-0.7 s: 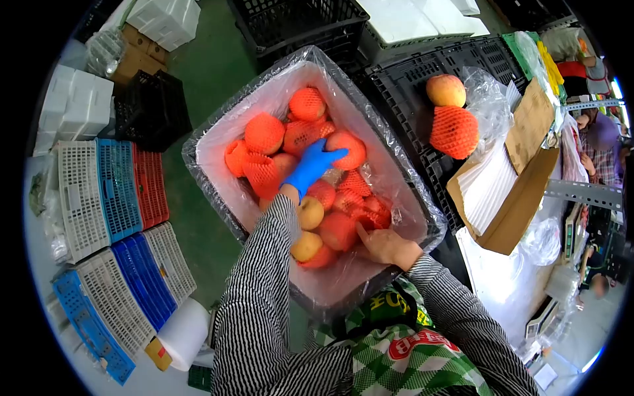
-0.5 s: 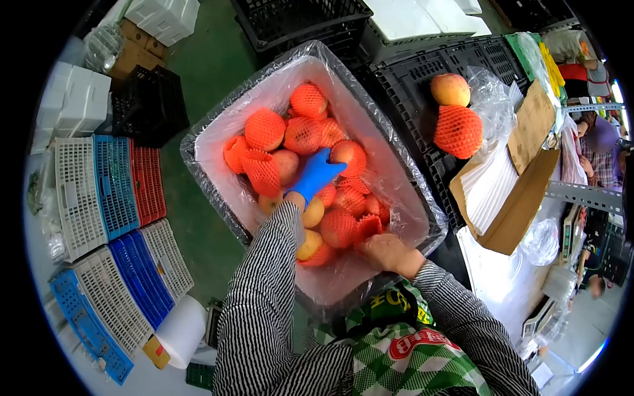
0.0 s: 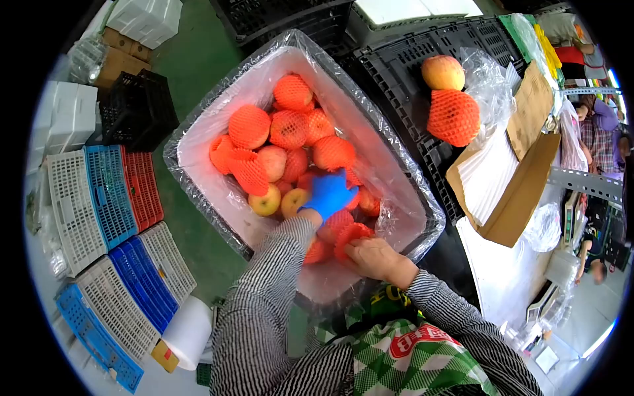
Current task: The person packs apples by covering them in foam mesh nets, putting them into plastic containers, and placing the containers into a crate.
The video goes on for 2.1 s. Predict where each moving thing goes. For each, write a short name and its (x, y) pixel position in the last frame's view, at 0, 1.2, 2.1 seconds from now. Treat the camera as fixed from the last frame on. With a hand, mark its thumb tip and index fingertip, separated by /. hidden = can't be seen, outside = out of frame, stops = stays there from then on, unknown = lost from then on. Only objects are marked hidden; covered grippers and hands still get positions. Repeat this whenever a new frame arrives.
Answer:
large red apple in foam net: (335, 227) (349, 239) (453, 275)
empty orange foam net: (353, 238) (356, 228) (418, 262)
left hand: (355, 191)/(341, 175) (380, 184)/(356, 148) (401, 263)/(406, 243)
right hand: (351, 261)/(352, 255) (343, 252)/(354, 250) (472, 293)/(458, 258)

